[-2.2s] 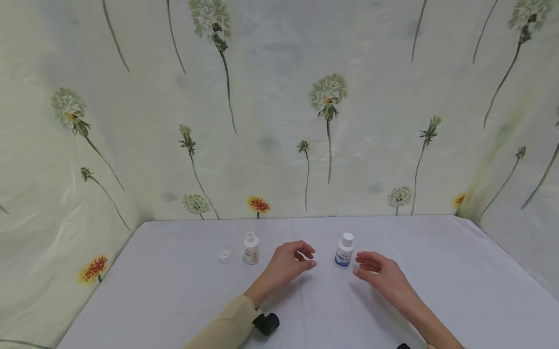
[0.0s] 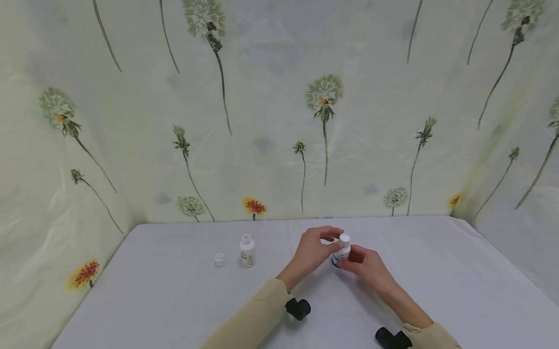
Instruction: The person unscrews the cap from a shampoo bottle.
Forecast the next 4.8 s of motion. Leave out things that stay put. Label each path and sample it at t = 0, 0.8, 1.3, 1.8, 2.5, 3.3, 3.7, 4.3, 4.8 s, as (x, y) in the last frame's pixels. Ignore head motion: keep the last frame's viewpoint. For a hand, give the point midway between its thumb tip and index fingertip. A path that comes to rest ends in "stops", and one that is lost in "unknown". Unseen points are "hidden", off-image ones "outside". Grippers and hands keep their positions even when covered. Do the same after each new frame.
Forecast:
white shampoo bottle with blue label: (341, 254) (338, 253) (334, 253) (329, 253) (320, 256) (308, 262) (303, 268) (300, 278) (303, 284)
small white screw cap: (344, 239) (342, 238) (337, 237) (331, 237) (321, 239) (308, 246) (303, 250) (299, 259) (300, 265)
left hand: (352, 236) (351, 235) (346, 234) (339, 234) (331, 236) (318, 242) (313, 246) (309, 255) (311, 260)
right hand: (346, 252) (345, 250) (342, 250) (335, 249) (327, 251) (314, 258) (310, 264) (307, 274) (309, 279)

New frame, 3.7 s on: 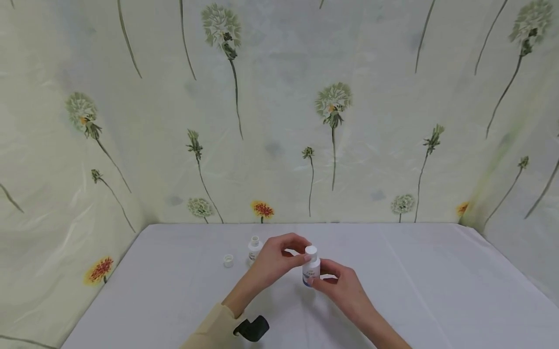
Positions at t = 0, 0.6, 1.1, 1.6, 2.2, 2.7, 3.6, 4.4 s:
white shampoo bottle with blue label: (311, 269) (308, 280) (311, 286) (311, 285) (310, 286) (314, 281) stops
small white screw cap: (311, 252) (307, 261) (308, 267) (307, 266) (304, 271) (300, 268) stops
left hand: (321, 248) (317, 257) (319, 262) (322, 260) (319, 266) (316, 262) (311, 265) (310, 263)
right hand: (318, 266) (314, 276) (316, 281) (316, 279) (315, 281) (318, 278) stops

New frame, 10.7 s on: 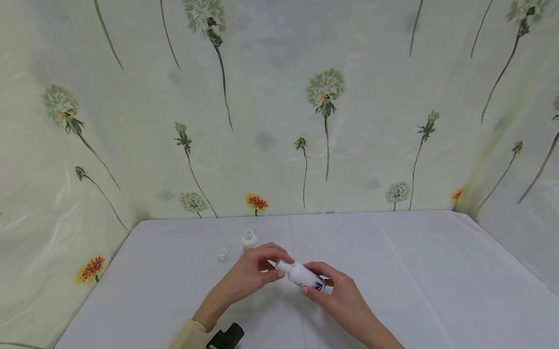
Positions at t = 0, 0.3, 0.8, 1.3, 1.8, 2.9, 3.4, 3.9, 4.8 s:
white shampoo bottle with blue label: (304, 277) (304, 277) (307, 277) (310, 276) (310, 275) (313, 272) (316, 268) (327, 261) (338, 251)
small white screw cap: (284, 268) (284, 268) (281, 265) (278, 264) (281, 265) (281, 268) (283, 264) (291, 262) (304, 254)
left hand: (300, 265) (301, 265) (298, 261) (294, 261) (297, 262) (295, 266) (296, 262) (304, 261) (317, 254)
right hand: (311, 273) (312, 275) (314, 274) (315, 271) (314, 270) (316, 270) (320, 266) (331, 258) (343, 248)

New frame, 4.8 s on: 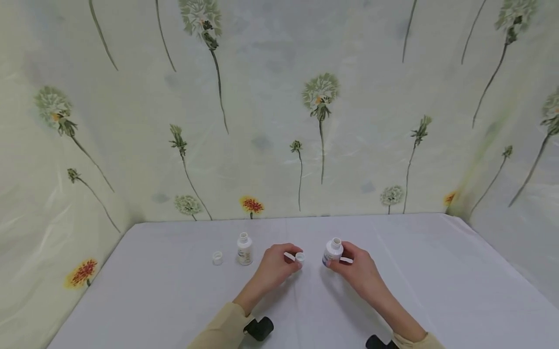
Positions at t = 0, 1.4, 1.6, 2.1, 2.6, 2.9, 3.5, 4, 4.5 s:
white shampoo bottle with blue label: (333, 253) (349, 248) (350, 247) stops
small white screw cap: (300, 257) (313, 253) (314, 253) (322, 252) stops
left hand: (312, 256) (324, 253) (325, 253) (334, 253) (334, 254) (332, 252) (325, 250) (320, 253) (315, 257)
right hand: (337, 250) (356, 244) (356, 244) (360, 243) (359, 243) (361, 244) (366, 248) (364, 256) (353, 258)

